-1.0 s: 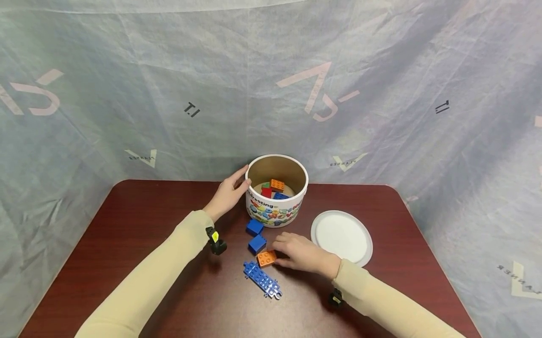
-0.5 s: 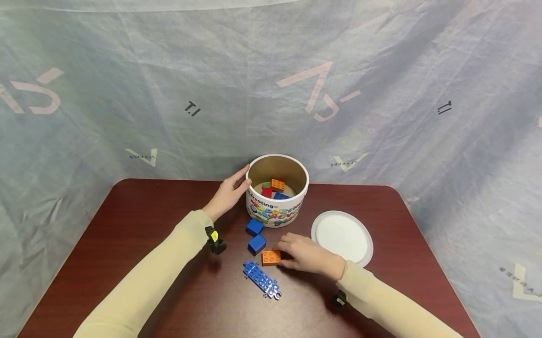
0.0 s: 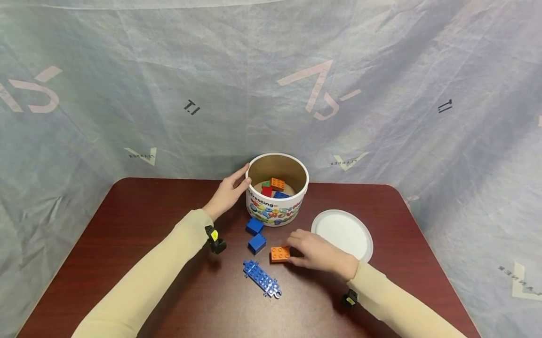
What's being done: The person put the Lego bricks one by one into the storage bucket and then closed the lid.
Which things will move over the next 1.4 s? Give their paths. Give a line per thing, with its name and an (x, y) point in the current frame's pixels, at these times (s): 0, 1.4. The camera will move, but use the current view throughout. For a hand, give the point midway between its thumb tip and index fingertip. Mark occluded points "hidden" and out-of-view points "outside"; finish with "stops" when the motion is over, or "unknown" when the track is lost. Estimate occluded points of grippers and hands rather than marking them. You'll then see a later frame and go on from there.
orange flat Lego brick: (280, 253) (286, 206)
right hand: (285, 255) (292, 209)

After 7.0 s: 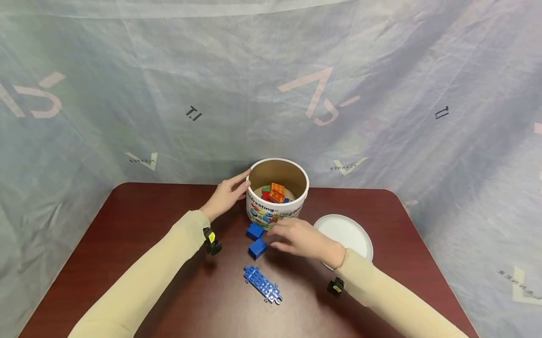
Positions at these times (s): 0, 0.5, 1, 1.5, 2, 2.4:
blue square Lego brick: (257, 248) (257, 249) (258, 251) (262, 252) (265, 249) (271, 237)
right hand: (269, 242) (261, 247) (261, 250) (265, 251) (269, 249) (276, 238)

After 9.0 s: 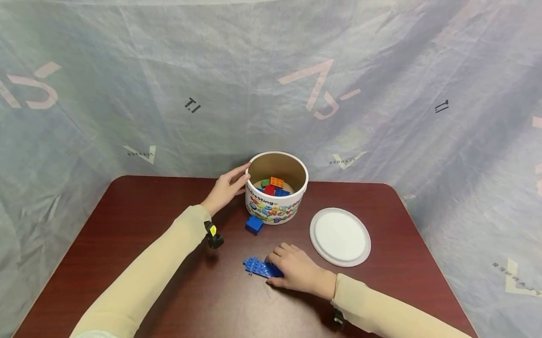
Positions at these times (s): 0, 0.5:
right hand: (268, 274) (276, 266)

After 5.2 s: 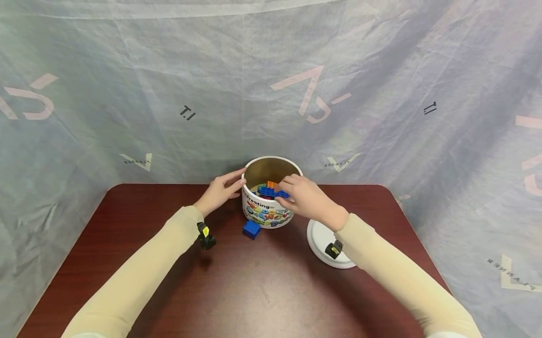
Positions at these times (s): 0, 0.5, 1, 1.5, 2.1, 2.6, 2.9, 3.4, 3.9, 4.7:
blue square Lego brick: (252, 229) (252, 229) (252, 229) (252, 229) (249, 228) (254, 231) (258, 231) (268, 212) (280, 176) (268, 179)
right hand: (277, 197) (271, 220) (264, 235) (257, 233) (255, 233) (260, 236) (264, 233) (274, 214) (285, 180) (273, 179)

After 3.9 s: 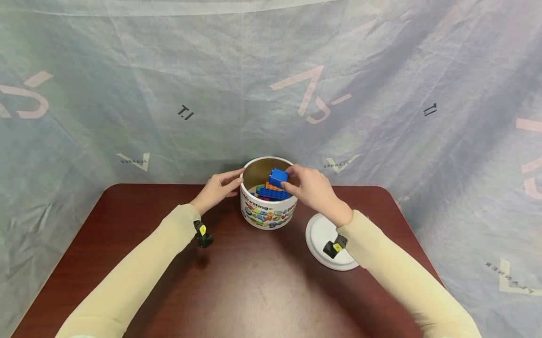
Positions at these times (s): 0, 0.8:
blue square Lego brick: (279, 177) (267, 180)
right hand: (284, 181) (271, 180)

